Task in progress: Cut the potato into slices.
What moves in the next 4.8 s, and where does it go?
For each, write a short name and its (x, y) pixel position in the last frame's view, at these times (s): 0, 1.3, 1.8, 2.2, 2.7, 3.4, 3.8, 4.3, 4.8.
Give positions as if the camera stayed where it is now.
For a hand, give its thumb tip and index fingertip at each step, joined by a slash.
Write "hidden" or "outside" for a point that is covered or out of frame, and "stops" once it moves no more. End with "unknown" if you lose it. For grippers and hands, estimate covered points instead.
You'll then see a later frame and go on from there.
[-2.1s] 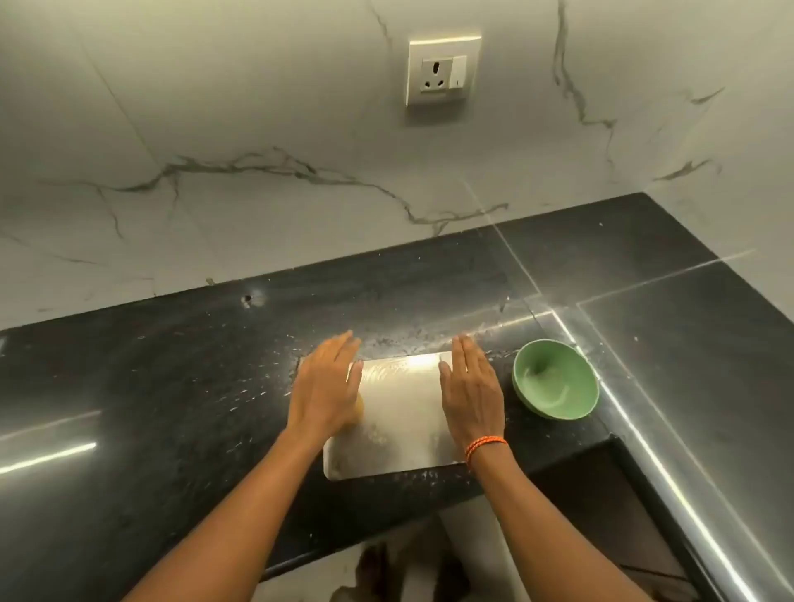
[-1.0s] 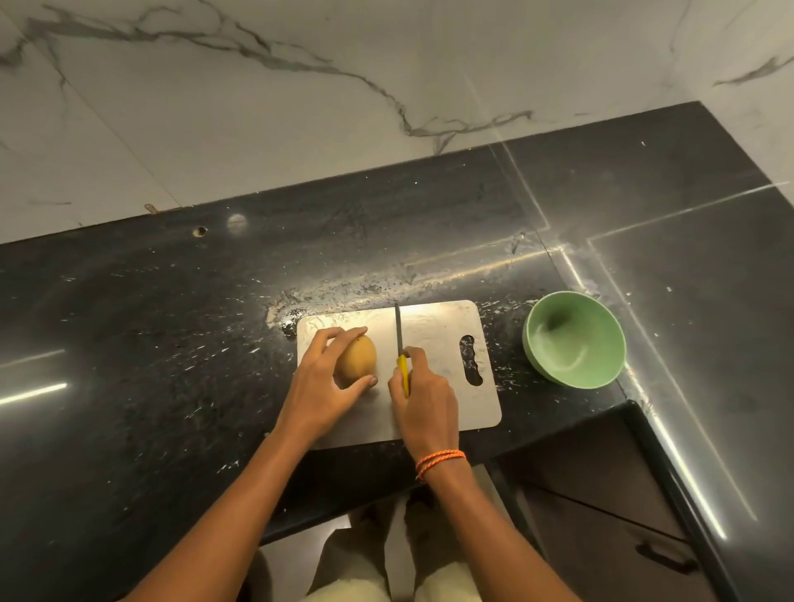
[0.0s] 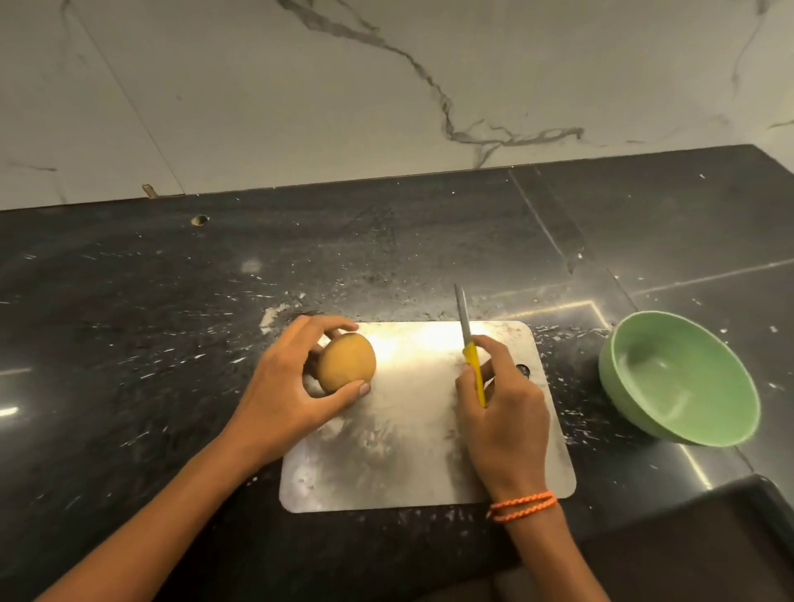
potato: (346, 362) (315, 425) (310, 430) (305, 427) (299, 424) (297, 421) (299, 423) (296, 420) (290, 421)
yellow-handled knife: (470, 350) (360, 438) (348, 440) (354, 441) (345, 425) (342, 425) (332, 448) (329, 430) (333, 445)
left hand: (373, 390)/(354, 331) (342, 425)/(333, 353) (338, 428)/(325, 362) (333, 427)/(320, 360) (326, 424)/(317, 351) (327, 414)/(313, 356) (324, 413)/(312, 359) (322, 415)/(308, 358) (318, 417)/(307, 353)
right hand: (469, 365)/(475, 338) (344, 453)/(350, 423) (329, 458)/(335, 421) (339, 448)/(347, 412) (329, 461)/(338, 428) (323, 455)/(331, 418) (321, 453)/(322, 416) (314, 454)/(319, 413) (321, 450)/(326, 419)

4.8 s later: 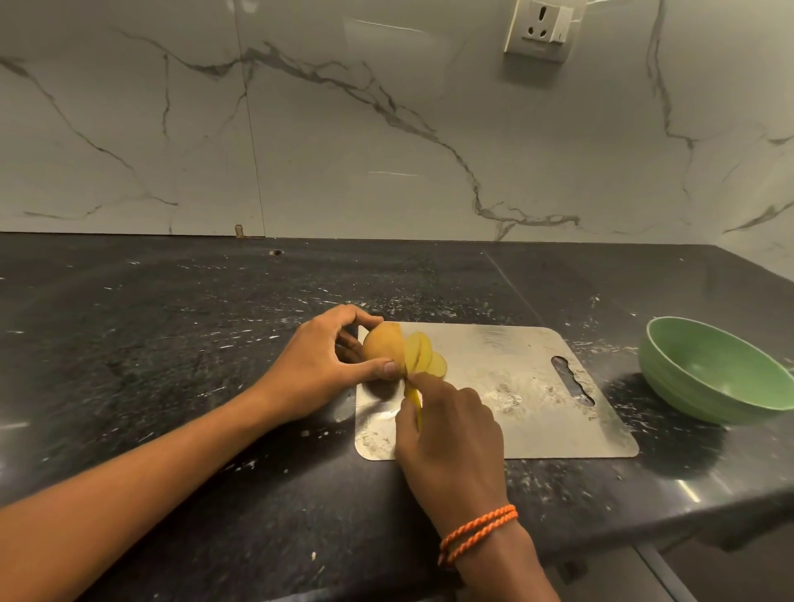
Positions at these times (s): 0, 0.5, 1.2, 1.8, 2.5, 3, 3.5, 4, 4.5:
yellow-handled knife: (411, 389) (412, 385) (419, 372) (408, 366) (414, 381) (420, 363) (400, 372) (416, 382) (420, 388)
left hand: (397, 365)/(383, 320) (400, 366)/(394, 316) (399, 370)/(390, 311) (393, 363)/(386, 316) (389, 349)/(381, 316) (394, 361)/(384, 313) (394, 358)/(384, 319) (385, 343)/(376, 311) (389, 344)/(380, 306)
right hand: (402, 388)/(403, 368) (408, 382)/(412, 359) (402, 387)/(411, 359) (385, 409)/(398, 369) (412, 387)/(415, 370) (407, 377)/(415, 348) (387, 389)/(391, 364) (409, 385)/(413, 365) (415, 382)/(421, 360)

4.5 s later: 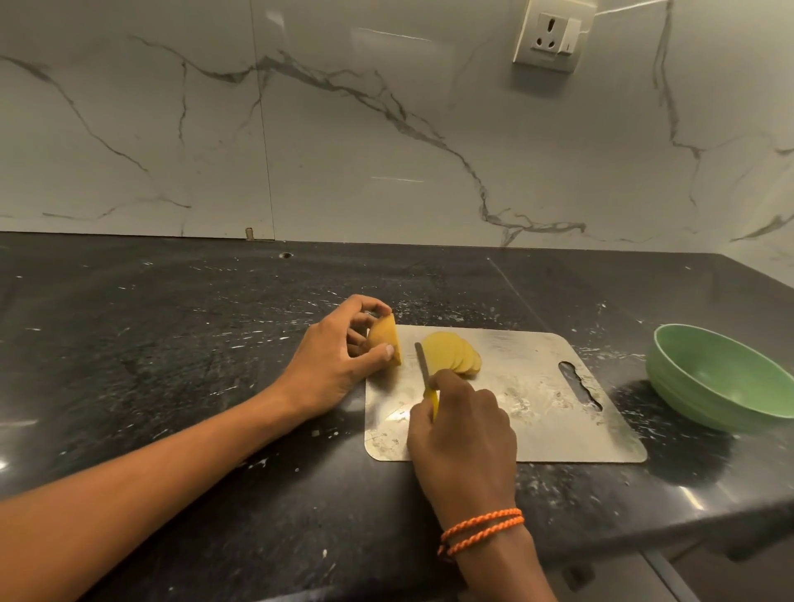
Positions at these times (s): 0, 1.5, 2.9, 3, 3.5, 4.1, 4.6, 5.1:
yellow-handled knife: (429, 390) (423, 383) (410, 363) (409, 368) (407, 373) (411, 380) stops
left hand: (399, 346)/(390, 309) (392, 341)/(386, 307) (400, 348)/(391, 323) (399, 347)/(391, 323) (399, 347)/(391, 326) (392, 340)/(397, 316) (400, 359)/(388, 306) (394, 342)/(395, 321)
right hand: (425, 384)/(430, 363) (421, 384)/(425, 372) (399, 371)/(404, 344) (398, 378)/(402, 352) (393, 373)/(398, 351) (413, 382)/(416, 369) (407, 379)/(415, 360) (404, 380)/(408, 354)

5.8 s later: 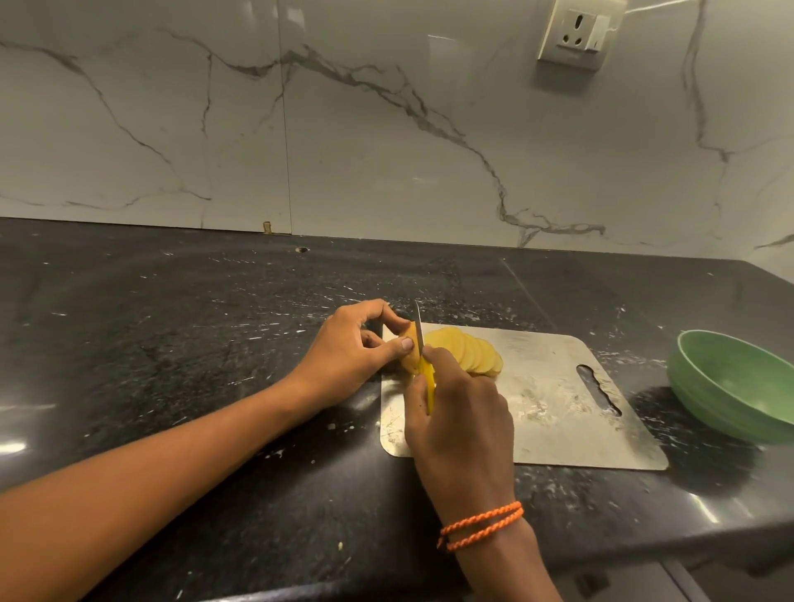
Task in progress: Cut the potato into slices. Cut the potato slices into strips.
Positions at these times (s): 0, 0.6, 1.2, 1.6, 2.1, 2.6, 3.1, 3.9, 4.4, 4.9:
potato: (411, 343) (408, 343) (392, 334) (418, 329) (441, 305) (511, 336) (521, 351) stops
yellow-handled knife: (426, 364) (413, 381) (434, 375) (502, 385) (521, 369) (537, 373) (535, 370) (551, 368) (545, 372) (543, 391)
stack of potato slices: (463, 350) (463, 350) (463, 350) (473, 351) (487, 340) stops
left hand: (409, 340)/(405, 330) (407, 339)/(403, 332) (412, 350)/(415, 317) (432, 367)/(442, 353) (471, 316)/(444, 297) (529, 342)/(522, 315) (521, 369)/(532, 328) (530, 371)/(515, 319) (530, 366)/(514, 331) (533, 369)/(519, 332)
right hand: (410, 376)/(415, 352) (407, 383)/(409, 372) (432, 380)/(433, 363) (495, 389)/(498, 368) (520, 372)/(519, 353) (535, 378)/(534, 357) (530, 370)/(529, 354) (545, 383)/(548, 349) (539, 389)/(544, 358) (540, 393)/(537, 380)

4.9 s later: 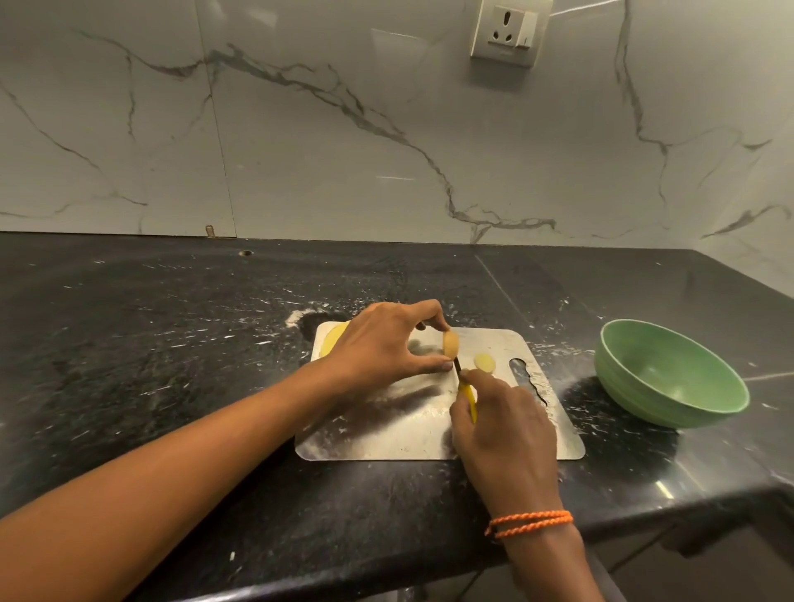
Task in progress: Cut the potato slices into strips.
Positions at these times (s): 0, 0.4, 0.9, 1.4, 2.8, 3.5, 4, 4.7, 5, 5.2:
potato: (450, 344) (444, 357) (450, 358) (448, 353) (434, 336) stops
yellow-handled knife: (464, 386) (462, 372) (476, 375) (473, 380) (457, 365) (451, 376) (444, 362) (451, 355) (443, 360) (442, 364)
left hand: (457, 365)/(446, 328) (447, 367)/(436, 340) (461, 369)/(447, 330) (456, 368)/(442, 332) (446, 356)/(434, 317) (442, 354)/(431, 316) stops
right hand: (459, 389)/(460, 375) (458, 382)/(456, 353) (473, 383)/(475, 357) (469, 387)/(471, 360) (449, 377)/(454, 339) (445, 381)/(447, 355) (437, 375)/(443, 341) (445, 371)/(450, 335) (435, 373)/(439, 339) (434, 377)/(439, 351)

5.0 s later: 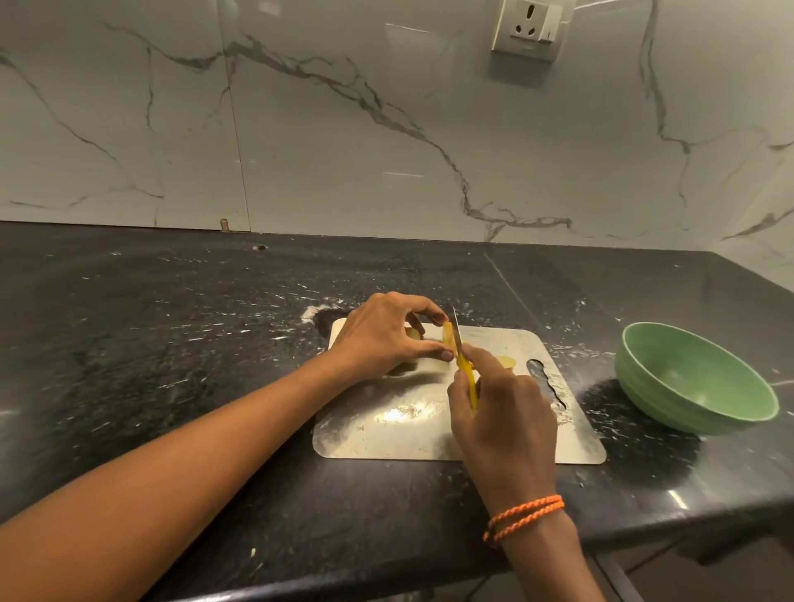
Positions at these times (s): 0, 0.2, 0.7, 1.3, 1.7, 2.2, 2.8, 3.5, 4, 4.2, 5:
yellow-handled knife: (463, 360) (462, 364) (458, 360) (453, 363) (456, 381) (528, 385) (522, 369) (504, 380) (527, 422) (551, 405) (528, 373)
small potato end slice: (505, 362) (505, 362) (505, 362) (505, 362) (505, 362) (505, 362) (490, 357) (485, 357) (486, 358) (486, 356) hidden
left hand: (460, 354)/(447, 316) (459, 352)/(447, 316) (457, 346)/(448, 320) (447, 338)/(448, 317) (430, 326)/(436, 307) (477, 342)/(490, 327) (507, 357)/(482, 336) (478, 343)/(496, 304) (491, 349)/(515, 318) (491, 354)/(503, 331) (452, 349)/(466, 330)
right hand: (454, 373)/(459, 338) (453, 377)/(458, 350) (453, 365)/(455, 347) (443, 364)/(450, 342) (451, 380)/(453, 366) (523, 391)/(525, 367) (519, 380)/(521, 351) (503, 392)/(503, 369) (524, 439)/(521, 407) (549, 423)/(550, 386) (528, 381)/(530, 351)

